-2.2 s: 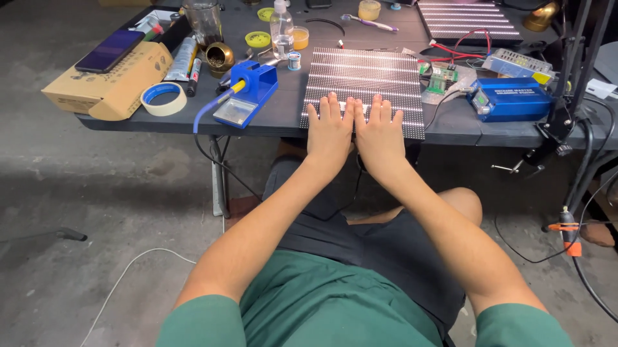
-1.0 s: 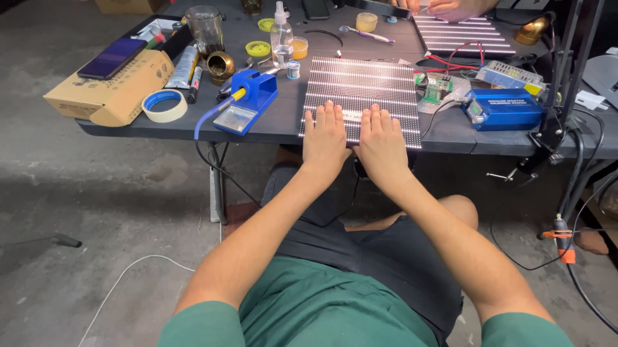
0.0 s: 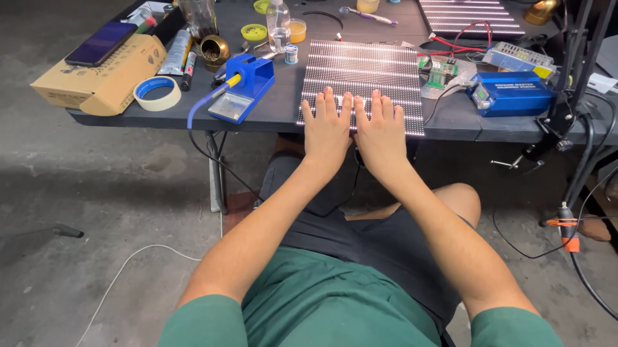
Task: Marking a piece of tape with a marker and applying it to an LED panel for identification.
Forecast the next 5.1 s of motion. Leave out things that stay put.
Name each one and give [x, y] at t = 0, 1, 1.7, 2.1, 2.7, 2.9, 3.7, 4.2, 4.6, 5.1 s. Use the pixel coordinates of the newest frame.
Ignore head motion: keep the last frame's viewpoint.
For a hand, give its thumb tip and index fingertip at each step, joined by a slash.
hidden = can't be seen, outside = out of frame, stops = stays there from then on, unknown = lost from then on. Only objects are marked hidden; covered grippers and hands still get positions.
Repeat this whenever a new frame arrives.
left hand: [347, 137]/[347, 96] [348, 140]/[337, 95] [345, 138]/[350, 93] [340, 124]/[350, 95] [340, 130]/[348, 96] [344, 138]/[346, 97] [345, 141]/[338, 96] [345, 142]/[336, 96] [345, 143]/[335, 96] [350, 143]/[337, 94]
right hand: [360, 132]/[359, 98] [358, 131]/[365, 99] [360, 135]/[361, 97] [362, 126]/[358, 96] [361, 131]/[359, 98] [361, 133]/[361, 98] [353, 136]/[366, 99] [352, 137]/[369, 100] stops

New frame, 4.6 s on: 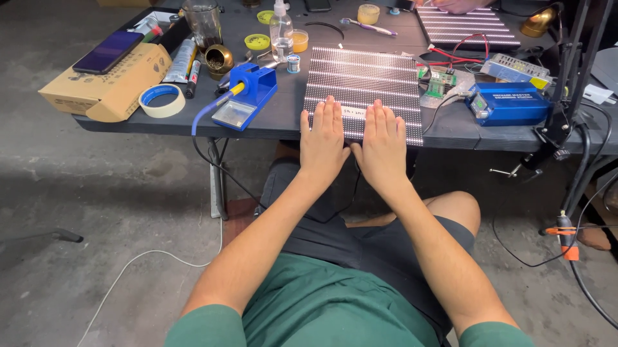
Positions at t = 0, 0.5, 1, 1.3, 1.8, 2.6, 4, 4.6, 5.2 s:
square black LED panel: [363, 93] [365, 92] [369, 93] [367, 92] [362, 93] [372, 75] [393, 26] [396, 31] [378, 15]
left hand: [346, 151]/[337, 105] [352, 151]/[339, 103] [361, 148]/[345, 101] [354, 138]/[356, 99] [337, 130]/[355, 97] [325, 108]/[348, 82] [338, 82]/[347, 52] [342, 79]/[350, 51] [337, 68]/[341, 42]
right hand: [354, 146]/[370, 109] [354, 146]/[372, 110] [430, 133]/[432, 128] [425, 124]/[423, 122] [415, 120]/[424, 109] [423, 94]/[408, 87] [335, 70]/[337, 60] [338, 69]/[338, 55] [334, 66]/[333, 61]

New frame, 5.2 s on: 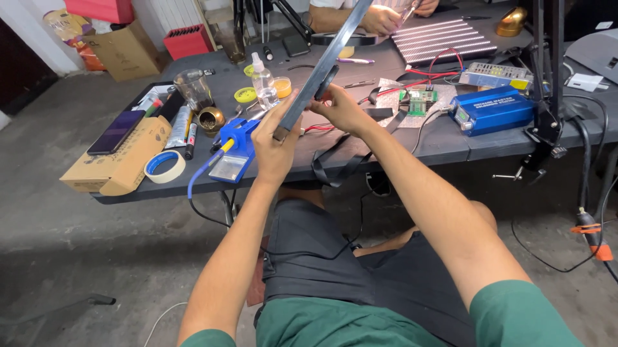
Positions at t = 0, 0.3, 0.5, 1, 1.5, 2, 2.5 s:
square black LED panel: [326, 64] [334, 66] [334, 68] [339, 73] [346, 74] [269, 88] [265, 115]
left hand: [302, 114]/[298, 93] [306, 121]/[301, 97] [305, 122]/[302, 97] [307, 127]/[304, 105] [310, 130]/[308, 109] [276, 147]/[250, 130] [259, 179]/[247, 159]
right hand: [306, 108]/[306, 103] [306, 112]/[301, 107] [308, 111]/[303, 106] [309, 117]/[304, 110] [319, 121]/[312, 114] [340, 111]/[338, 102] [327, 180]/[337, 149]

